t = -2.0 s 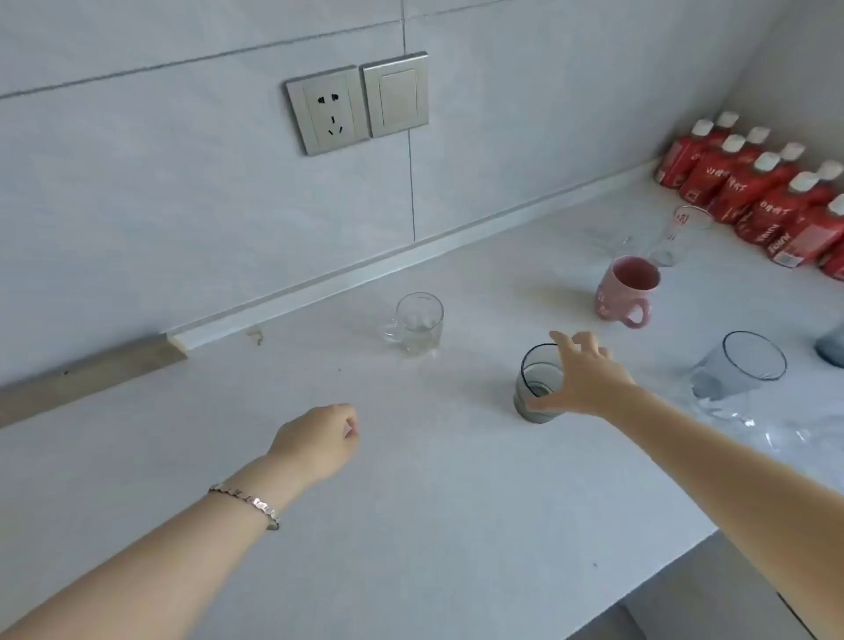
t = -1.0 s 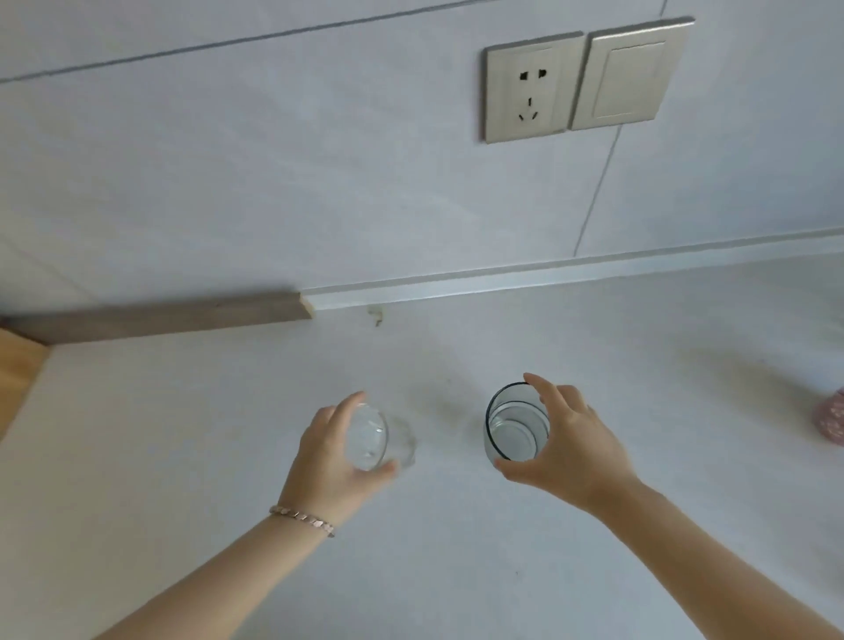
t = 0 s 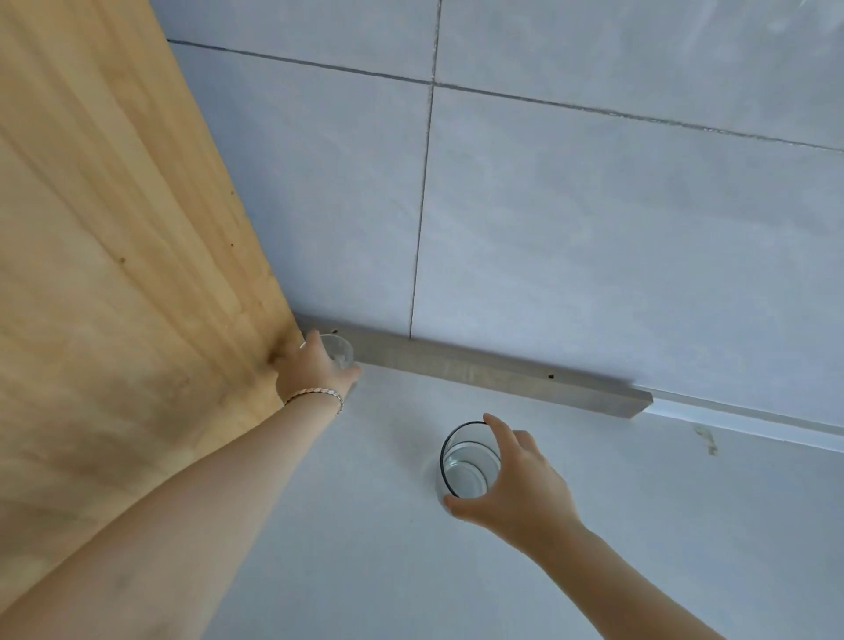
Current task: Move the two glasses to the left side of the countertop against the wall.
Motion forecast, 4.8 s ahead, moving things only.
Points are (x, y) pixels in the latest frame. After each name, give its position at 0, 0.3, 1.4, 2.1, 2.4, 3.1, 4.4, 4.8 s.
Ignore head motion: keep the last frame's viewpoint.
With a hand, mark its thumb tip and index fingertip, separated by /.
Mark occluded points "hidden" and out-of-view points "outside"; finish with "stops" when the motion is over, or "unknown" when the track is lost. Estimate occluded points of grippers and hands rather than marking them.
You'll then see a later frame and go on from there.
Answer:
small clear glass mug: (335, 355) (328, 357) (316, 357) stops
smoky gray glass tumbler: (470, 465) (412, 400) (356, 354) stops
clear glass mug: outside outside outside outside outside outside (481, 437) (450, 388)
ribbed gray glass: outside outside outside outside outside outside (628, 534) (578, 477)
left hand: (356, 369)/(321, 343) (349, 377)/(318, 345) (585, 608)/(570, 580) outside outside outside (462, 467)/(472, 387) (427, 397)/(462, 349)
right hand: (441, 495)/(479, 404) (380, 419)/(426, 344) outside outside outside outside (615, 567)/(614, 456) (566, 502)/(571, 415)

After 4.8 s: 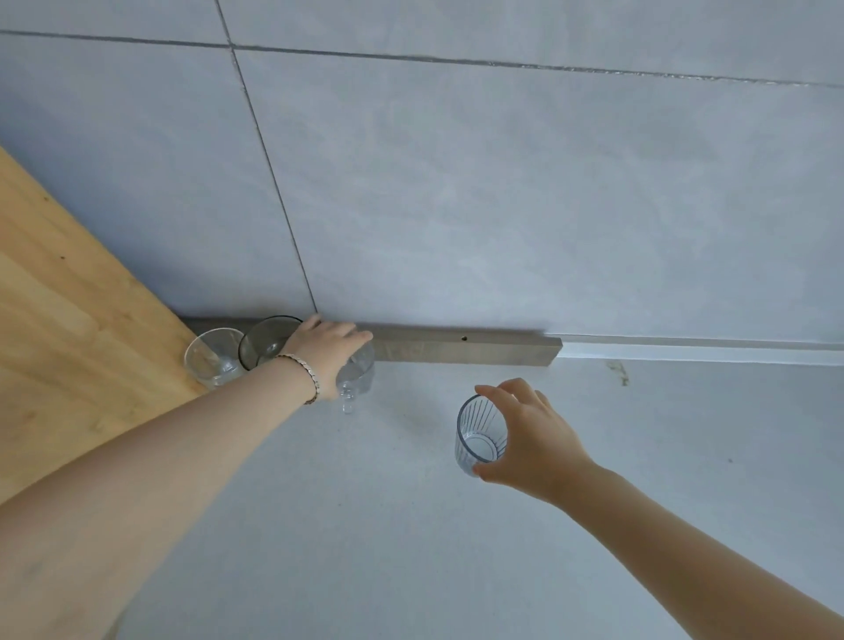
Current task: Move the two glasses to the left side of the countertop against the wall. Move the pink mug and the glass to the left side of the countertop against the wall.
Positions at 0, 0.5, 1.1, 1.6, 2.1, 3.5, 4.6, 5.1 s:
ribbed gray glass: (481, 433) (419, 371) (403, 361) stops
pink ceramic mug: outside outside outside outside outside outside (378, 528) (340, 493)
clear glass mug: outside outside outside outside outside outside (508, 430) (476, 405)
left hand: (339, 382)/(370, 328) (368, 400)/(358, 322) (362, 399)/(360, 325) (579, 547)/(574, 540) outside outside (400, 559)/(381, 460) (352, 517)/(334, 428)
right hand: (471, 459)/(471, 374) (398, 391)/(428, 329) (406, 409)/(428, 351) (698, 580)/(679, 543) outside outside (521, 473)/(494, 397) (467, 436)/(493, 370)

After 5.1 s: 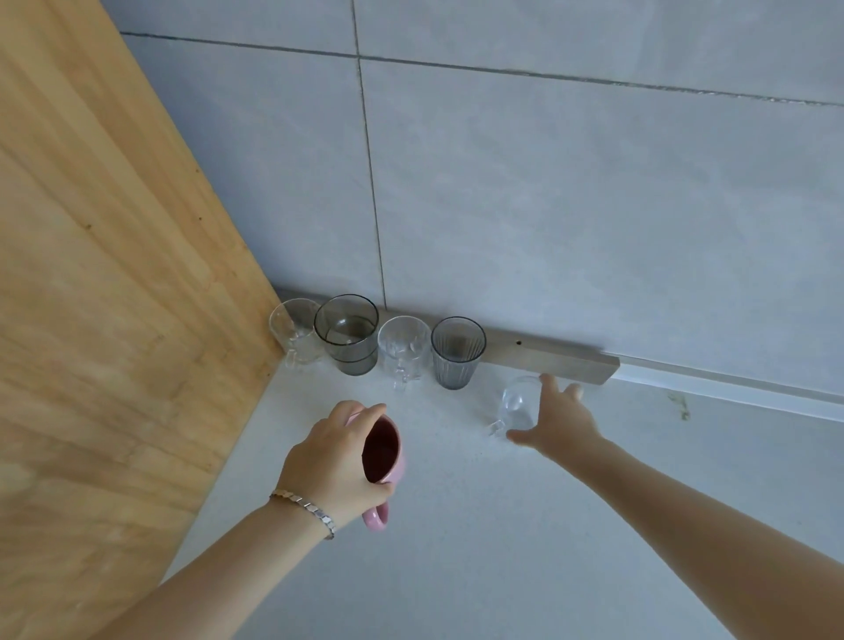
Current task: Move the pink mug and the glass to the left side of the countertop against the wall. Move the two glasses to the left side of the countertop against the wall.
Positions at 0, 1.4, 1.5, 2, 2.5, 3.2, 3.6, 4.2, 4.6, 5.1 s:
pink ceramic mug: (382, 458) (278, 389) (258, 376) hidden hidden hidden hidden hidden hidden (257, 384)
clear glass mug: (521, 406) (504, 367) stops
clear glass mug: outside outside outside outside outside outside outside outside outside (627, 587)
left hand: (391, 478)/(387, 397) (260, 423)/(275, 347) (273, 452)/(287, 378) (584, 564)/(590, 582) outside outside outside outside outside outside/(633, 530)
right hand: (508, 433)/(542, 376) (446, 481)/(438, 463) (454, 489)/(447, 470) outside/(733, 620) outside outside outside outside outside outside/(839, 564)

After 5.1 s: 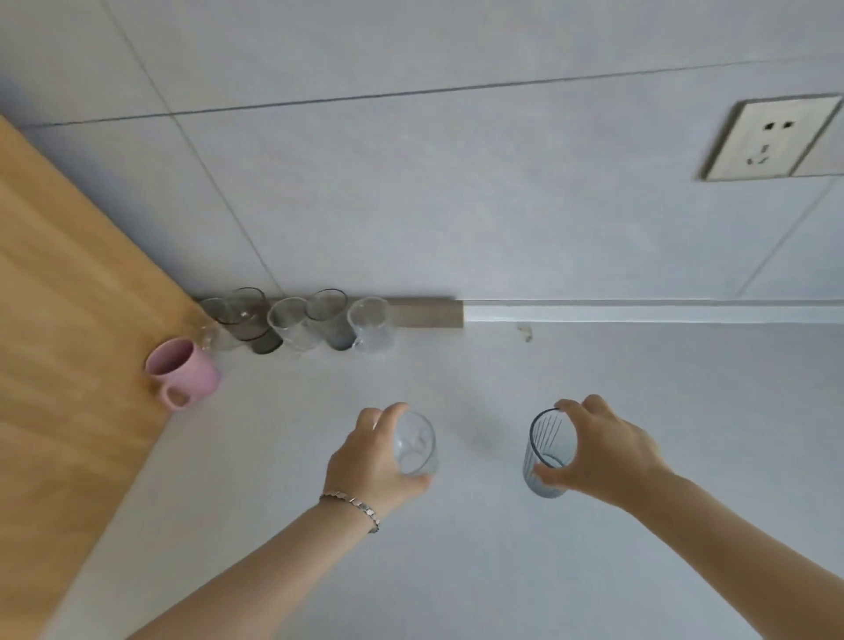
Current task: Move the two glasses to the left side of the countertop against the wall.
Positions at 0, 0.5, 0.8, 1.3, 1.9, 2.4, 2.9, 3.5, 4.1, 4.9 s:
clear glass mug: (414, 445) (235, 381) (234, 371) (232, 365) (233, 359) (221, 361) stops
ribbed blue-gray glass: (550, 451) (345, 434) (330, 424) (291, 399) (262, 359) stops
left hand: (431, 470)/(408, 401) (244, 403)/(218, 367) (244, 384)/(219, 352) (226, 382)/(219, 330) (229, 376)/(219, 328) (230, 409)/(227, 371) (442, 466)/(444, 460) outside outside outside
right hand: (526, 461)/(548, 397) (330, 454)/(361, 388) (310, 444)/(340, 383) (268, 421)/(293, 366) (236, 379)/(276, 331) (274, 403)/(288, 381) (535, 488)/(541, 473) outside outside outside

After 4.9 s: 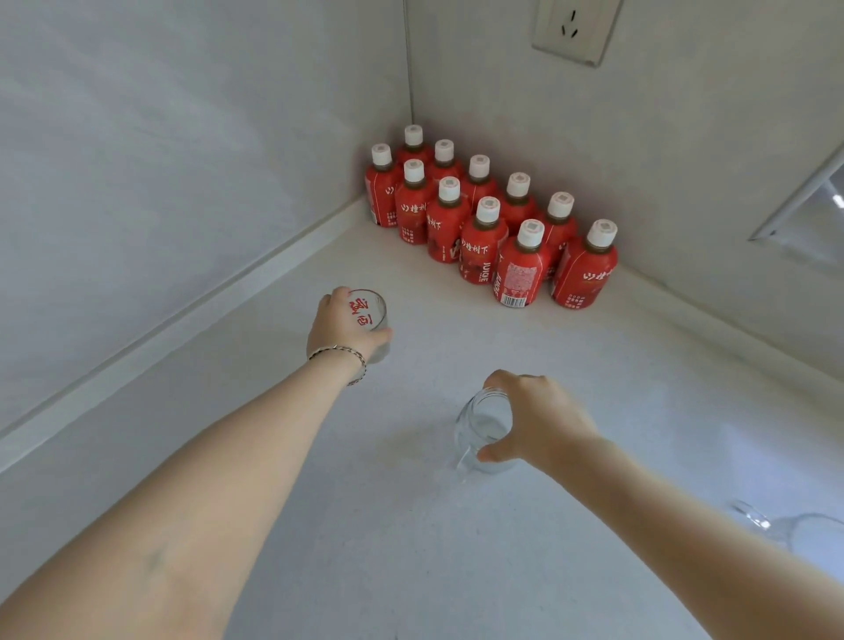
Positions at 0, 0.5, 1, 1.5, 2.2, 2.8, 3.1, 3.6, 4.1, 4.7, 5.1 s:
clear glass with red lettering: (368, 321) (245, 532) outside hidden outside outside outside outside stops
glass jar mug with handle: (485, 429) (408, 488) outside hidden outside outside outside stops
left hand: (391, 327)/(353, 292) (279, 563)/(232, 500) outside unknown
right hand: (477, 449)/(483, 383) (385, 496)/(415, 426) outside unknown

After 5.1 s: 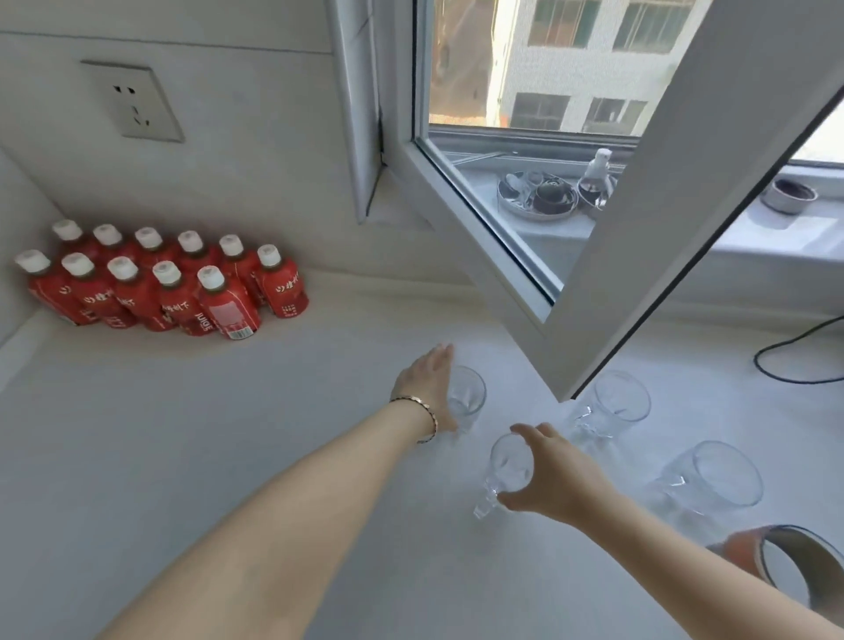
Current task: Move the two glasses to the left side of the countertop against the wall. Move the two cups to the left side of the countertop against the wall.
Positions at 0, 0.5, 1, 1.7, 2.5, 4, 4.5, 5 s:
clear glass cup with handle: (460, 395) (396, 456) outside hidden hidden hidden hidden hidden
clear glass mug: (509, 468) (499, 491) outside hidden hidden hidden hidden hidden
left hand: (458, 425)/(448, 344) (422, 488)/(381, 423) outside unknown
right hand: (493, 492)/(507, 418) (485, 520)/(483, 431) outside unknown

